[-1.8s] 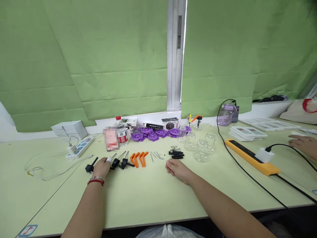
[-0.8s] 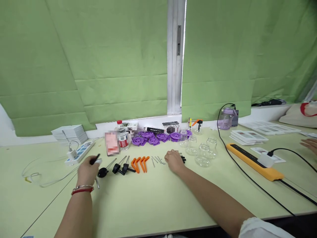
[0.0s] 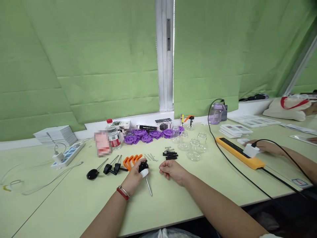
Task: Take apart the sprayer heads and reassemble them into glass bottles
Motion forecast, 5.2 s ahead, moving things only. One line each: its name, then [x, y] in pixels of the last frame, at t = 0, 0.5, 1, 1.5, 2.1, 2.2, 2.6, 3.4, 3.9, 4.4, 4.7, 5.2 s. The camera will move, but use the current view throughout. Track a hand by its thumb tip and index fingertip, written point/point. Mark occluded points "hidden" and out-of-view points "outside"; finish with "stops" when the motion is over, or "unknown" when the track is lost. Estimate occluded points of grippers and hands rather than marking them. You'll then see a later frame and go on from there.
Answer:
left hand: [149, 170]/[148, 161] [150, 175]/[146, 162] [151, 178]/[149, 172] [149, 174]/[147, 172] stops
right hand: [160, 169]/[161, 169] [159, 168]/[161, 169] [159, 167]/[158, 167] [161, 167]/[162, 165] [160, 166]/[163, 166] [160, 166]/[163, 167] [160, 165]/[164, 169] [160, 162]/[163, 170] [160, 161]/[163, 167] [160, 166]/[163, 168] stops

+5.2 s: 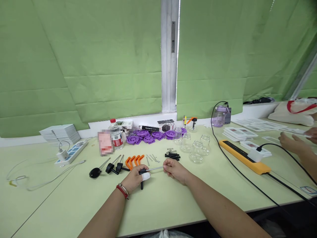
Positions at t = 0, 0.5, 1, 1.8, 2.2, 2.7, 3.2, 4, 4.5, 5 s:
black sprayer head with metal tube: [143, 173] [142, 172] [143, 172] [143, 172] [143, 172] [142, 171] [143, 172] [143, 172] [139, 171] [81, 170]
left hand: [151, 174]/[150, 174] [151, 174]/[149, 173] [151, 174]/[149, 173] [151, 175]/[149, 173] [151, 175]/[148, 173] [151, 175]/[149, 173] [151, 175]/[149, 173] [152, 175]/[149, 174] [149, 176]/[147, 170] [85, 165]/[82, 167]

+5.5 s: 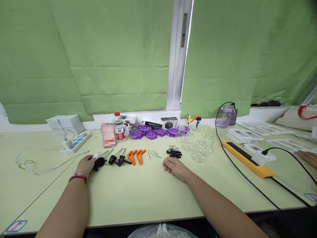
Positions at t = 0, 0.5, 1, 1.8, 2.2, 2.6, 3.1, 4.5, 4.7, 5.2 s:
black plastic sprayer valve body: [175, 156] [175, 156] [175, 156] [175, 156] [175, 156] [173, 156] [174, 157] [155, 163] stops
right hand: [164, 159]/[164, 166] [164, 159]/[164, 166] [164, 160]/[164, 167] [189, 181]/[195, 167] [189, 181]/[194, 167] [180, 163]/[177, 161] [177, 160]/[176, 157] [176, 145]/[171, 143] [175, 147]/[172, 145] [175, 146]/[169, 144]

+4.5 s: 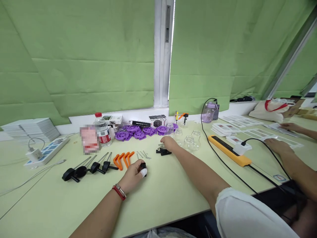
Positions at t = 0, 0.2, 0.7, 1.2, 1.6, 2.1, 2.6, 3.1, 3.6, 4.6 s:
small metal nozzle insert: hidden hidden [160, 142] [153, 157] [152, 163] [152, 161] [158, 163] [158, 160] [161, 163] [153, 161]
right hand: [165, 145]/[161, 142] [164, 146]/[161, 145] [164, 146]/[159, 143] [158, 161]/[151, 157] [158, 165]/[151, 162] [156, 164]/[150, 163] [157, 166]/[156, 162] [156, 164]/[157, 159] [162, 165]/[160, 160] [147, 160]/[145, 163]

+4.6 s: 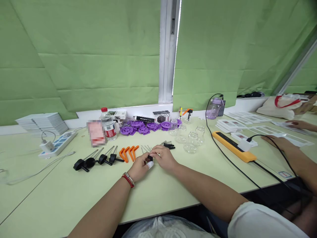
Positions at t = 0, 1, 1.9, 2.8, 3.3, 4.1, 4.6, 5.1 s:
black plastic sprayer valve body: [150, 159] [150, 158] [149, 159] [147, 161] [143, 162] hidden hidden hidden
black plastic sprayer valve body: [170, 147] [170, 147] [170, 147] [170, 147] [169, 148] [153, 160] [156, 160] [155, 163]
small metal nozzle insert: [158, 155] [163, 157] [151, 156] [150, 157] hidden hidden hidden hidden
left hand: [153, 163]/[154, 159] [153, 163]/[152, 161] [153, 163]/[154, 160] [148, 166]/[150, 159] [142, 166]/[147, 161] [146, 164]/[146, 162] [144, 161]/[145, 162] [150, 159]/[149, 153]
right hand: [152, 153]/[149, 156] [163, 160]/[161, 156] [152, 158]/[149, 155] [153, 159]/[150, 156] [171, 151]/[168, 149] [155, 161]/[151, 156] stops

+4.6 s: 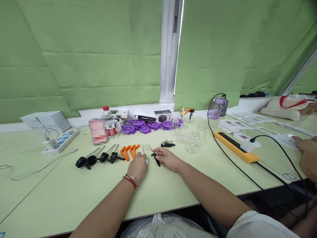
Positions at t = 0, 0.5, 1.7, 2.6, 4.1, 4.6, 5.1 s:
small metal nozzle insert: hidden hidden [164, 141] [158, 151] [164, 158] [167, 152] [167, 155]
left hand: [145, 160]/[145, 160] [151, 158]/[149, 151] [154, 162]/[157, 157] [154, 162]/[157, 156] [155, 163]/[155, 159] stops
right hand: [154, 158]/[153, 153] [155, 159]/[153, 154] [167, 141]/[163, 142] [160, 155]/[155, 152] [165, 159]/[162, 155] [169, 155]/[166, 152] [165, 157]/[162, 156]

